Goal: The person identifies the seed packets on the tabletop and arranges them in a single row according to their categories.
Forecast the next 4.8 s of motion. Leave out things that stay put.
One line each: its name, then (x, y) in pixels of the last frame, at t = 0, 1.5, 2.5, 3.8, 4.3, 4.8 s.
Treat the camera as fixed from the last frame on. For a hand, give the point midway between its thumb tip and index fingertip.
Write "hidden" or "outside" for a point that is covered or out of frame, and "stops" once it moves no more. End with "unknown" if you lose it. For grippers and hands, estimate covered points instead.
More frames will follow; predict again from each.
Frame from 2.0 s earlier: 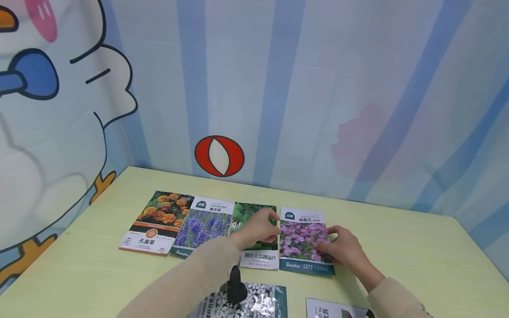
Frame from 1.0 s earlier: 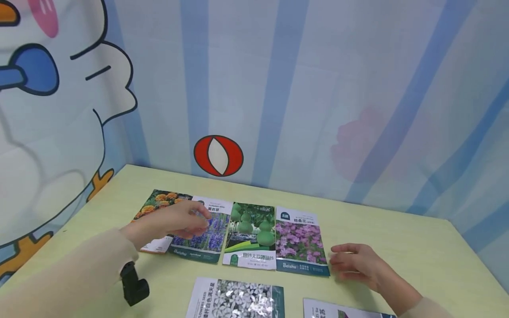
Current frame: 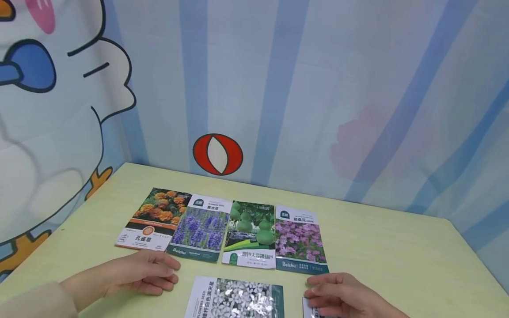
white flower seed packet: (235, 299) (236, 297) (256, 297) (283, 248) (302, 247) (322, 242)
left hand: (182, 262) (203, 271) (244, 253) (261, 232) (274, 228) (294, 225)
right hand: (303, 275) (282, 278) (266, 285) (291, 230) (313, 231) (332, 231)

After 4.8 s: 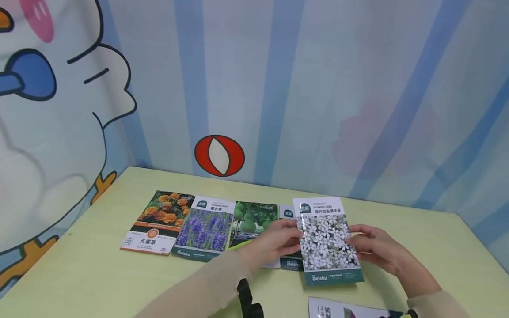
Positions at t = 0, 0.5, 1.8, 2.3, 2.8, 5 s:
white flower seed packet: (327, 240) (342, 238) (363, 238) (361, 242) (369, 245) (369, 245)
left hand: (298, 224) (307, 220) (324, 221) (321, 220) (318, 219) (311, 267)
right hand: (337, 229) (346, 227) (365, 232) (363, 234) (370, 239) unknown

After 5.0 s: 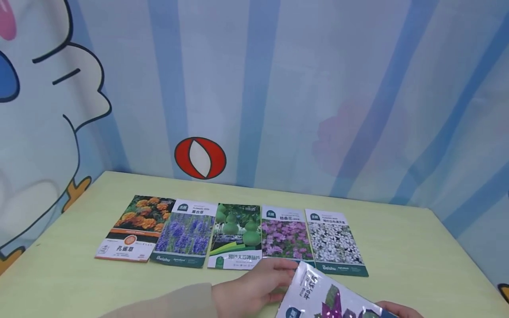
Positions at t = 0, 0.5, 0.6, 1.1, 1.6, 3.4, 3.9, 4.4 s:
purple perilla seed packet: (331, 303) (328, 301) (327, 300) (329, 281) (326, 260) (375, 239) (383, 242) (387, 246)
left hand: (292, 266) (302, 260) (303, 257) (295, 244) (301, 251) (342, 230) (347, 231) (348, 225)

